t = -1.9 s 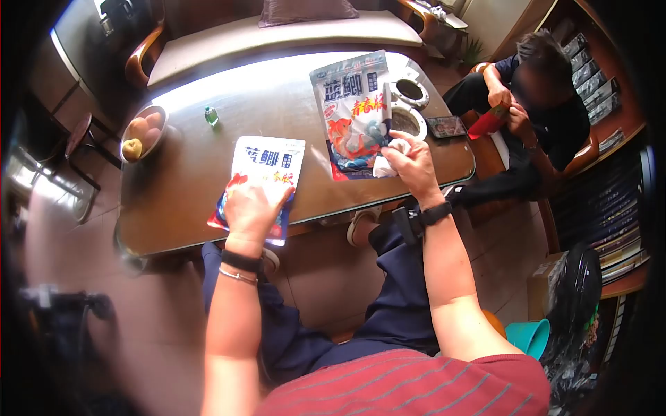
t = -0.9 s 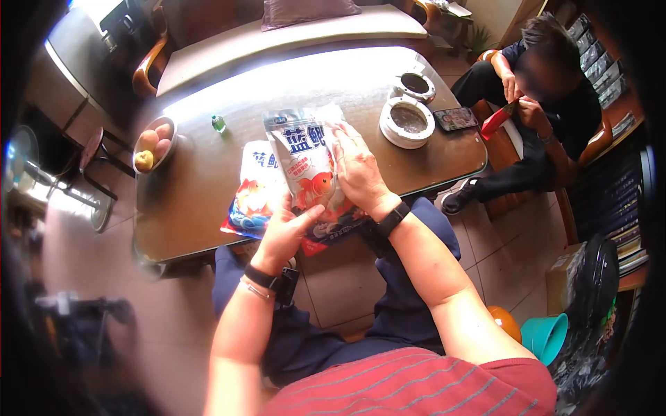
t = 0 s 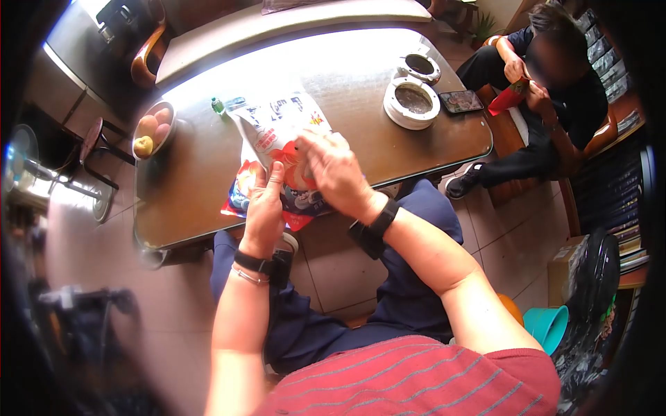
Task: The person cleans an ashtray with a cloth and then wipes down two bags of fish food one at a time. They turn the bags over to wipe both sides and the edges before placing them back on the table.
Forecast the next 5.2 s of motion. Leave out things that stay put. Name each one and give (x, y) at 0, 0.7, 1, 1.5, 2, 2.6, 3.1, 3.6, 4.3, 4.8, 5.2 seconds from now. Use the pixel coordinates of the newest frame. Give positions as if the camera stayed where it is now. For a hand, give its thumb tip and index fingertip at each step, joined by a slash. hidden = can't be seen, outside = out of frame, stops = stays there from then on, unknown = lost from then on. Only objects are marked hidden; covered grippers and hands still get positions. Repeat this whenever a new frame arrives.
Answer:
fish food bag with goldfish print: (286, 151) (257, 139) (245, 142) (242, 145) (262, 149) (272, 154) (312, 183) (297, 164) (300, 135) (213, 176) (241, 173)
white wiping cloth: (310, 135) (261, 191) (317, 135) (298, 147) (350, 122) (290, 165) (311, 128) (358, 140) (358, 153) (245, 194) (257, 152)
left hand: (281, 166)/(280, 146) (240, 159)/(264, 146) (228, 160)/(250, 145) (227, 159)/(245, 144) (239, 163)/(249, 146) (249, 161)/(260, 149) (290, 185)/(298, 170) (261, 177)/(273, 163) (289, 191)/(264, 155) (225, 216)/(268, 181) (261, 231)/(293, 199)
right hand: (313, 157)/(300, 137) (293, 216)/(276, 206) (334, 154)/(321, 143) (316, 167)/(299, 154) (367, 115)/(356, 104) (317, 167)/(298, 155) (323, 159)/(306, 139) (363, 128)/(351, 121) (323, 165)/(319, 142) (272, 229)/(249, 187) (273, 184)/(254, 144)

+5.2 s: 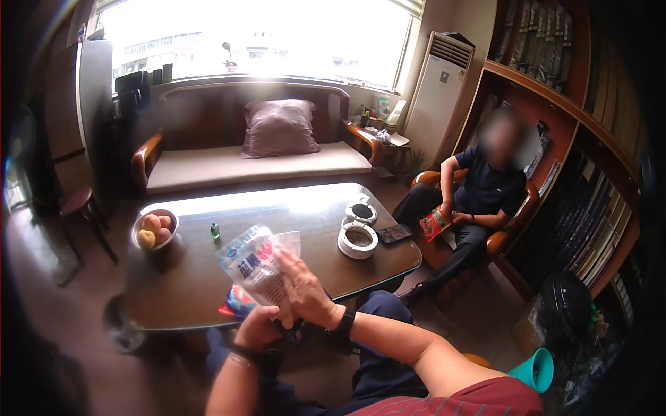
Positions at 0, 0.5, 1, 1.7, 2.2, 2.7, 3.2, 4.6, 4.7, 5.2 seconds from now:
white wiping cloth: (283, 255) (278, 269) (260, 278) (267, 262) (266, 264) (251, 277) (248, 286) (260, 286) (249, 284) (247, 286)
left hand: (271, 310)/(290, 294) (266, 318)/(284, 295) (246, 294)/(272, 284) (246, 292)/(269, 283) (245, 292)/(268, 281) (240, 290)/(264, 278) (230, 287)/(265, 277) (223, 282)/(257, 268) (226, 286)/(259, 273) (226, 287)/(259, 275)
right hand: (290, 274)/(283, 250) (294, 271)/(287, 252) (270, 306)/(253, 285) (269, 279)/(264, 257) (265, 283)/(257, 263) (261, 304)/(249, 280) (268, 312)/(251, 292) (276, 298)/(264, 279) (268, 317)/(251, 293) (264, 318)/(249, 296)

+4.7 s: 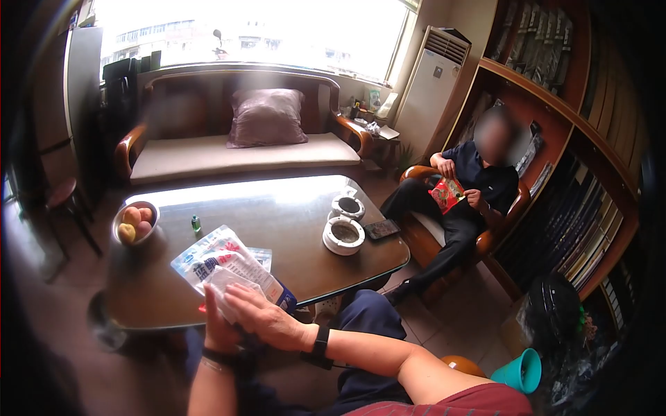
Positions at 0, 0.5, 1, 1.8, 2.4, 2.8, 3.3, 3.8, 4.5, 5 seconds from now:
white wiping cloth: (227, 285) (225, 287) (227, 294) (240, 284) (240, 279) (246, 280) (237, 274) (226, 285) (236, 290) (235, 290)
left hand: (202, 287)/(238, 273) (203, 289)/(238, 274) (197, 283)/(232, 270) (207, 284)/(237, 267) (199, 282)/(232, 264) (202, 284)/(235, 269) (216, 286)/(243, 272) (213, 288)/(241, 276) (203, 285)/(231, 271) (202, 286)/(235, 271)
right hand: (247, 320)/(229, 295) (243, 321)/(226, 298) (250, 320)/(231, 297) (255, 282)/(244, 261) (259, 291)/(250, 267) (266, 288)/(256, 265) (245, 294)/(232, 268) (242, 313)/(224, 283) (259, 312)/(242, 290) (255, 311)/(240, 291)

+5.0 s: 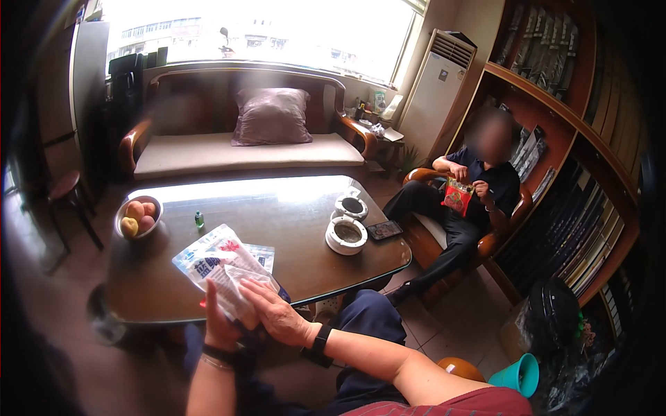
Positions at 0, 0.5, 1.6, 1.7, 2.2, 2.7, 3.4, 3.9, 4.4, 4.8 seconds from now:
fish food bag with goldfish print: (227, 275) (227, 275) (233, 273) (239, 275) (234, 273) (230, 275) (251, 274) (265, 267) (247, 265) (238, 262)
white wiping cloth: (237, 286) (233, 279) (233, 290) (233, 287) (249, 293) (253, 274) (296, 271) (302, 253) (278, 240) (271, 253)
left hand: (204, 280)/(237, 266) (206, 278)/(238, 267) (209, 281)/(238, 270) (213, 282)/(242, 273) (213, 277)/(243, 266) (213, 274)/(244, 263) (217, 259)/(241, 250) (264, 277)/(259, 264) (252, 269)/(251, 262) (239, 265)/(242, 258)
right hand: (257, 308)/(242, 287) (250, 301)/(237, 281) (247, 316)/(230, 295) (242, 312)/(224, 291) (270, 313)/(256, 292) (271, 290)/(260, 268) (290, 254)/(278, 256) (289, 262)/(288, 263) (289, 260)/(283, 252) (283, 262)/(274, 253)

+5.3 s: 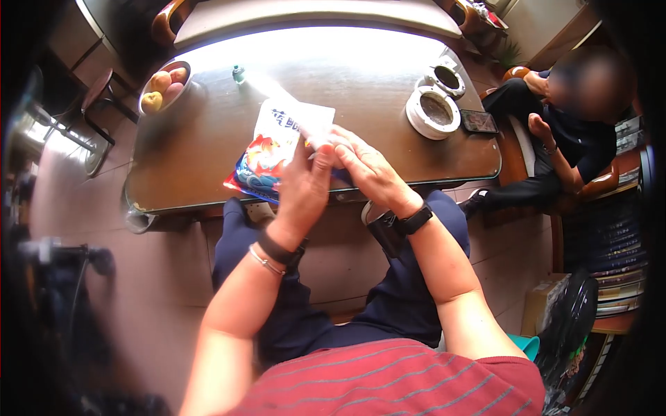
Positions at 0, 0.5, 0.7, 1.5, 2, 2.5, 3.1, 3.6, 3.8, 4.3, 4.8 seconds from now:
fish food bag with goldfish print: (302, 130) (367, 133) (361, 145) stops
fish food bag with goldfish print: (273, 151) (273, 151) (287, 155) (282, 143) (276, 146) (273, 144) (245, 128) (240, 128) (237, 127) (288, 106) (278, 110)
white wiping cloth: (325, 140) (314, 136) (309, 134) (291, 127) (310, 98) (309, 106) (255, 150) (274, 144) (345, 106) hidden hidden
left hand: (329, 146)/(321, 125) (277, 152)/(266, 130) (271, 160)/(241, 144) (270, 156)/(270, 143) (275, 163)/(280, 145) (271, 160)/(277, 142) (239, 141)/(245, 129) (229, 139)/(234, 128) (222, 142)/(225, 130) (236, 136)/(251, 127) (247, 140)/(251, 132)
right hand: (337, 150)/(331, 129) (384, 138)/(378, 141) (378, 146)/(395, 147) (320, 157)/(302, 130) (318, 138)/(313, 106) (322, 142)/(307, 110) (283, 188)/(261, 164) (298, 171)/(277, 146) (348, 137)/(340, 119) (325, 161)/(318, 143) (336, 154)/(330, 142)

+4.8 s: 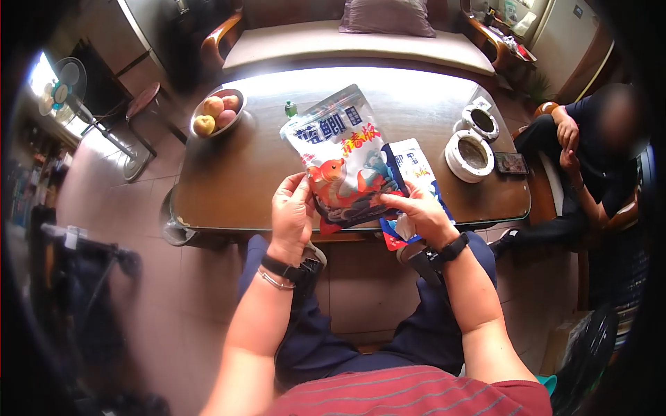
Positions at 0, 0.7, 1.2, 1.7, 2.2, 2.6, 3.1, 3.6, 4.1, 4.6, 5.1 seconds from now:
fish food bag with goldfish print: (346, 158) (346, 185) (357, 174) (364, 169) (367, 170) (363, 172) (354, 180) (359, 181) (365, 190) (337, 191) (344, 196)
white wiping cloth: hidden hidden hidden hidden hidden hidden hidden hidden hidden (350, 192) (386, 171)
left hand: (304, 177)/(308, 169) (306, 172)/(320, 167) (310, 180)/(315, 173) (323, 179)/(324, 181) (328, 184)/(333, 180) (315, 181)/(326, 177) (308, 177)/(312, 179) (317, 180)/(320, 184) (354, 206)/(356, 194) (346, 207)/(348, 203) (328, 216)/(300, 191)
right hand: (385, 197)/(379, 185) (380, 194)/(371, 194) (382, 186)/(371, 182) (388, 178)/(378, 171) (391, 177)/(381, 172) (394, 173)/(384, 168) (386, 180)/(375, 177) (388, 181)/(379, 181) (394, 178)/(386, 174) (365, 218)/(350, 191) (391, 181)/(386, 159)

